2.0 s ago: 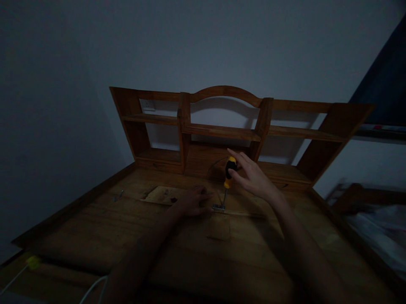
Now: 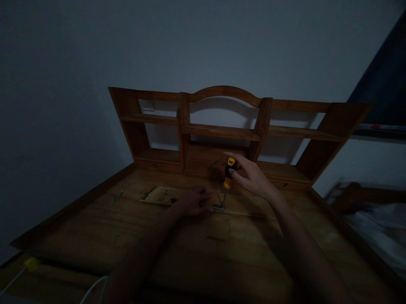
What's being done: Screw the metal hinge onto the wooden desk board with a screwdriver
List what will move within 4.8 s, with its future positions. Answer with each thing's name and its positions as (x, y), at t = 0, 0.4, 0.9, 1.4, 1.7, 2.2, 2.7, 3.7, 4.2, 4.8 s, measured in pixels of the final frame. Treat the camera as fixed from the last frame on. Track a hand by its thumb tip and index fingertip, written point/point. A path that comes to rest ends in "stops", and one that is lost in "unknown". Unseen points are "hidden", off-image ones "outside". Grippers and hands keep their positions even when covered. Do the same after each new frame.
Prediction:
right hand: (230, 170)/(224, 154) (231, 172)/(224, 155) (230, 171)/(225, 154) (229, 170)/(225, 154) (232, 171)/(224, 152) (235, 172)/(226, 155) (226, 170)/(230, 161) (224, 175)/(231, 172) stops

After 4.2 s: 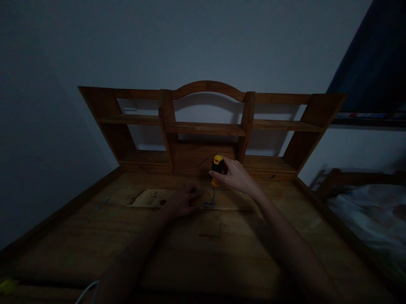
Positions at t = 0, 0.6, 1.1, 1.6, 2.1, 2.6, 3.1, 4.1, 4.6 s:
yellow and black screwdriver: (215, 180) (215, 181) (235, 150) (251, 140) (251, 178) (251, 181) (247, 185) (240, 188) (241, 188)
left hand: (202, 209)/(204, 193) (202, 209)/(203, 193) (202, 209)/(203, 193) (209, 209)/(214, 202) (210, 209)/(217, 204) (208, 206)/(212, 206) (206, 203)/(205, 207) (213, 211)/(218, 209) (211, 207)/(212, 210)
right hand: (211, 172)/(217, 168) (212, 173)/(218, 170) (238, 143)/(242, 143) (257, 148)/(267, 149) (254, 183)/(262, 185) (253, 187)/(259, 182) (248, 189)/(251, 185) (242, 193)/(245, 188) (242, 193)/(246, 188)

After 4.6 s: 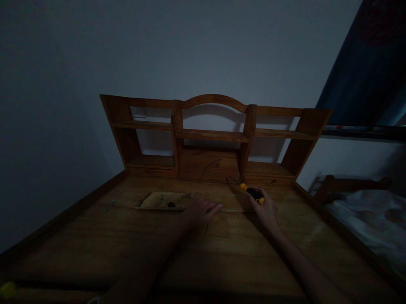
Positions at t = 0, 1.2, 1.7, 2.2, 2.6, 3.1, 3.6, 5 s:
left hand: (220, 207)/(219, 211) (221, 209)/(222, 211) (222, 210)/(221, 211) (222, 210)/(222, 212) (222, 211)/(222, 212) (221, 211)/(223, 212) (213, 208)/(224, 205) (211, 205)/(221, 206)

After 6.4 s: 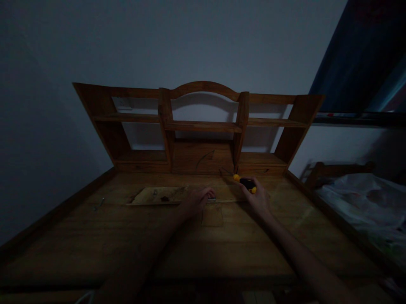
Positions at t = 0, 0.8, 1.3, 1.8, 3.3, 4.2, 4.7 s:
left hand: (208, 195)/(215, 196) (210, 198)/(216, 197) (213, 205)/(216, 194) (200, 202)/(209, 189) (205, 203)/(211, 185) stops

